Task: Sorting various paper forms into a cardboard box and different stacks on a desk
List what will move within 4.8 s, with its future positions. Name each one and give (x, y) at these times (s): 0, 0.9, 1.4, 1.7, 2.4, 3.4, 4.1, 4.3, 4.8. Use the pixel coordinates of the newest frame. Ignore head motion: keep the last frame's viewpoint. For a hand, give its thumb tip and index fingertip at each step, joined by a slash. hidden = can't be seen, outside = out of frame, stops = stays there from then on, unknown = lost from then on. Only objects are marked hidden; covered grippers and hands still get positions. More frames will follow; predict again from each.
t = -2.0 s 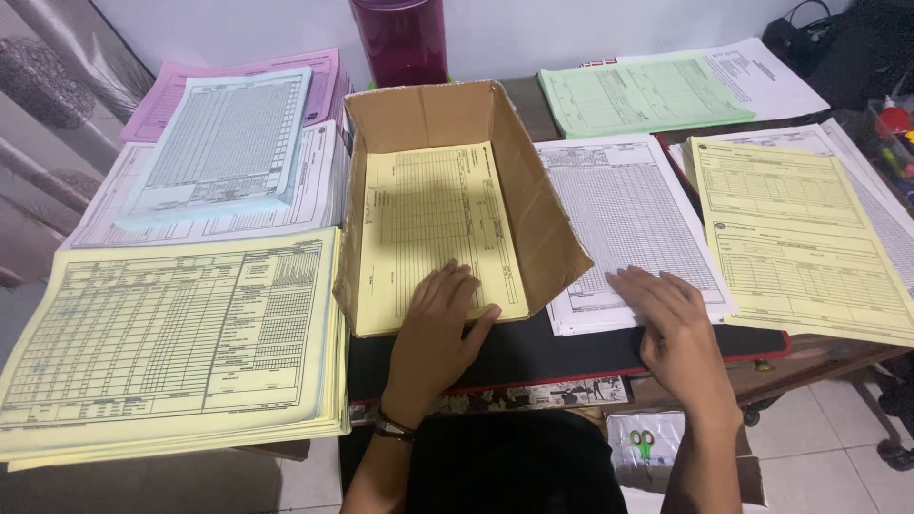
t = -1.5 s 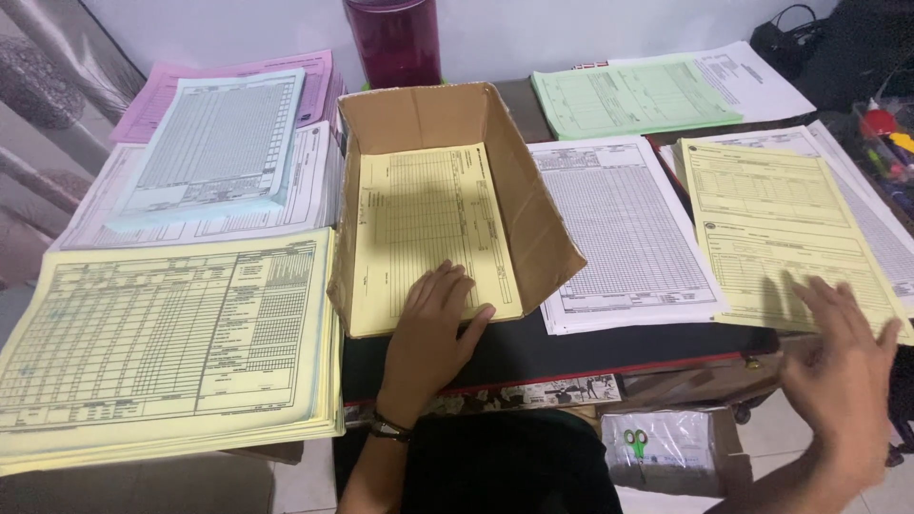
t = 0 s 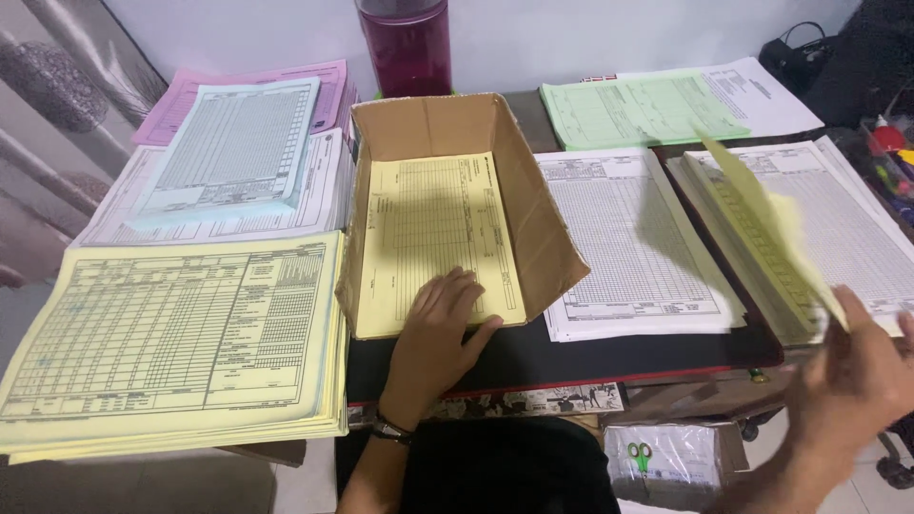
yellow two-section form: (771, 226) (441, 225) (447, 246) (449, 249) (444, 235) stops
left hand: (499, 320)/(482, 294) (470, 366)/(477, 330) (526, 345)/(510, 303) (524, 346)/(509, 297) (507, 322)/(497, 295) (505, 326)/(495, 294) (506, 325)/(491, 300) stops
right hand: (840, 309)/(840, 288) (463, 322)/(450, 304) (585, 329)/(592, 309) (530, 331)/(573, 283) (522, 319)/(524, 291) (521, 323)/(517, 303) (645, 306)/(649, 285) (770, 297)/(787, 271) (819, 382)/(833, 308)

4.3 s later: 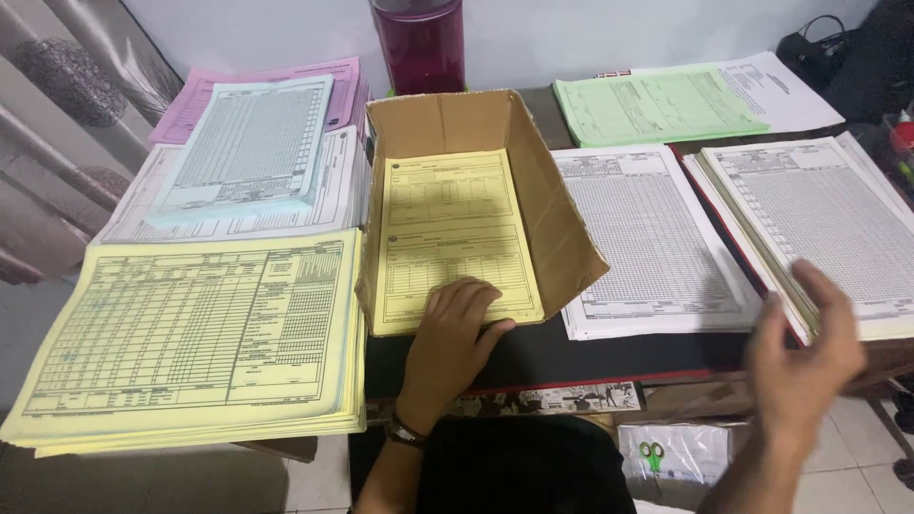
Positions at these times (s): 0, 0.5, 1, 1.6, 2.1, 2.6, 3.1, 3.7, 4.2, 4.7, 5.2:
right hand: (784, 295)/(802, 268) (833, 381)/(848, 306) (866, 330)/(861, 306) (869, 346)/(870, 305) (887, 330)/(888, 314) unknown

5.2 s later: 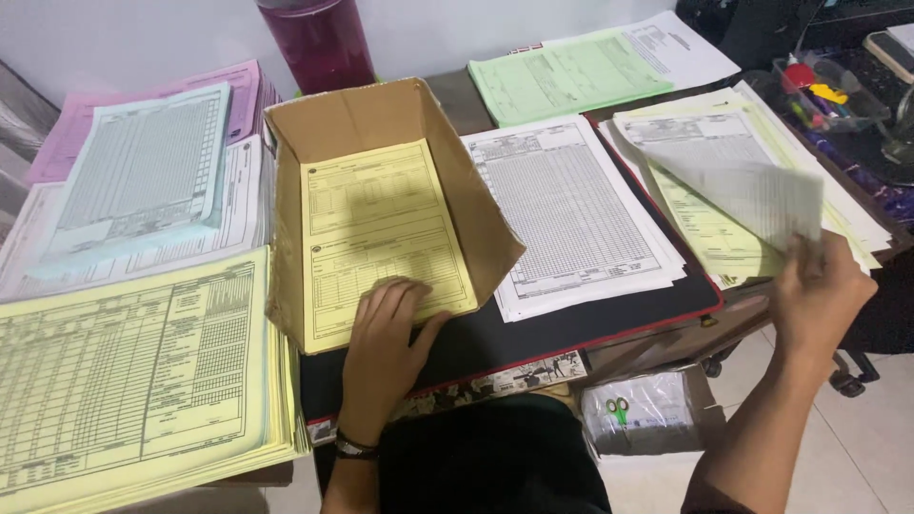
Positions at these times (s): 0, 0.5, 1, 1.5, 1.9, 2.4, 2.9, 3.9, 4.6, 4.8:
white grid form: (735, 174) (697, 151) (554, 199) (561, 212) (548, 212) stops
pale yellow four-panel form: (721, 236) (721, 236) (721, 236) (721, 236) (721, 236) (721, 236) (721, 236) (694, 198) (705, 209) (639, 215)
right hand: (794, 240)/(802, 259) (768, 248)/(748, 229) (597, 273)/(569, 262) (593, 281)/(572, 270) (577, 289)/(567, 268) (707, 284)/(725, 238) (733, 273)/(732, 251) (783, 274)/(767, 258) (801, 264)/(799, 246) unknown

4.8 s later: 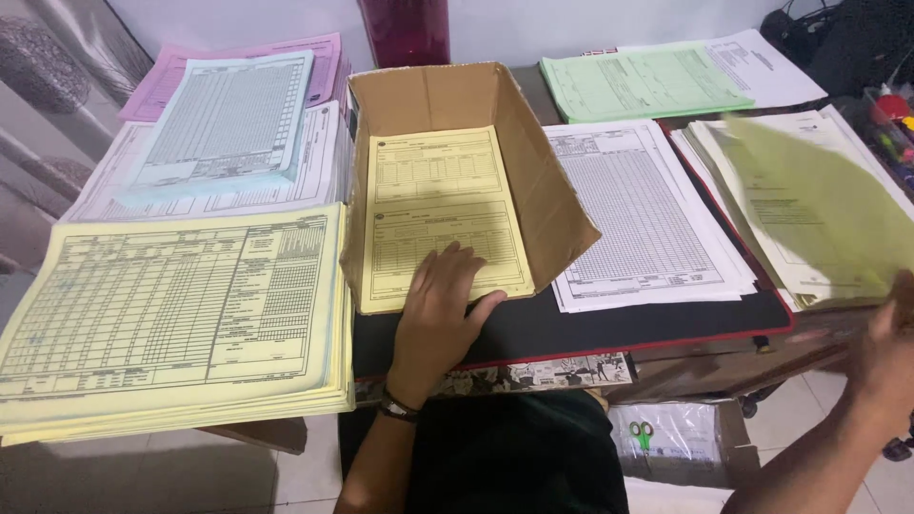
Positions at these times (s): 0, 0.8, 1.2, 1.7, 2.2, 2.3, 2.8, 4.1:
pale yellow four-panel form: (765, 204) (452, 190) (441, 190) (442, 203) stops
white form with two column tables: (793, 236) (793, 236) (793, 236) (793, 236) (793, 236) (785, 193) (774, 190) hidden
left hand: (502, 297)/(482, 267) (476, 290)/(473, 287) (459, 291)/(463, 289) (494, 291)/(487, 278) (491, 299)/(479, 275) (478, 290)/(480, 273) (485, 290)/(476, 273) (493, 290)/(482, 272)

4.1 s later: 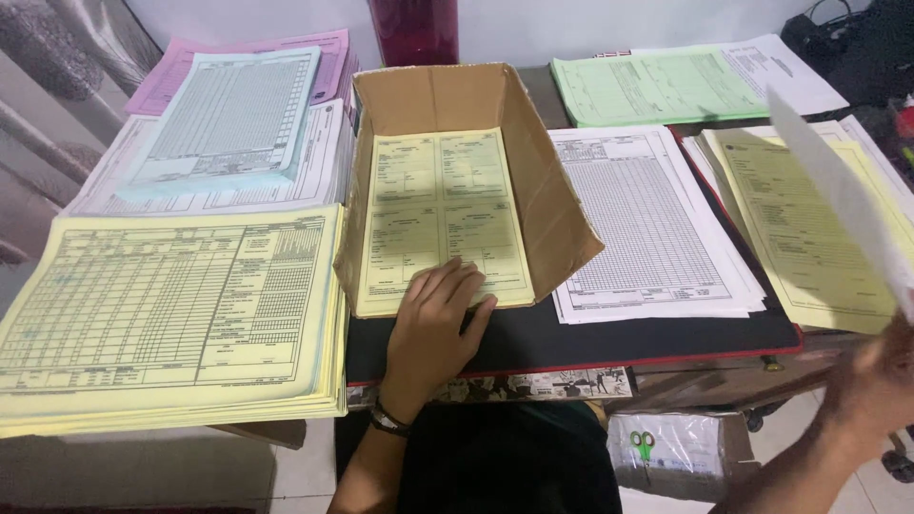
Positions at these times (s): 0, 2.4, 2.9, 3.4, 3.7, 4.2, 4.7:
yellow bordered checklist form: (800, 228) (800, 228) (800, 228) (800, 228) (840, 235) (829, 240) (707, 198)

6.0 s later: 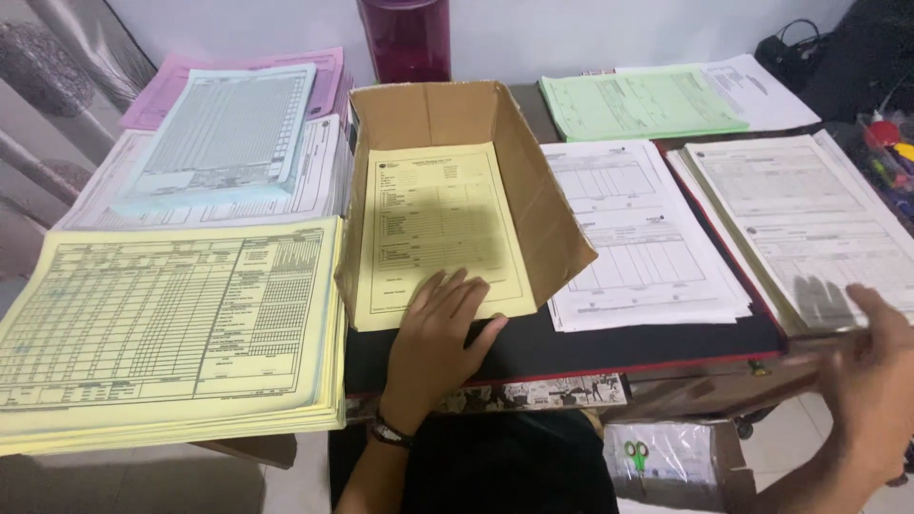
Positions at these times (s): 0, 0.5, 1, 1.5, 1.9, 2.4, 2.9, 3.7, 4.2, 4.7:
white two-section form: (800, 223) (800, 222) (809, 226) (814, 229) (817, 228) (749, 206) (644, 214) (654, 212) stops
right hand: (850, 357)/(851, 286) (846, 336)/(820, 310) (867, 320)/(874, 312) (862, 316)/(867, 323) (864, 337)/(870, 299) (810, 310)/(782, 268) (623, 301)/(609, 283) (635, 312)/(625, 293) (629, 318)/(632, 298) (621, 325)/(615, 296)

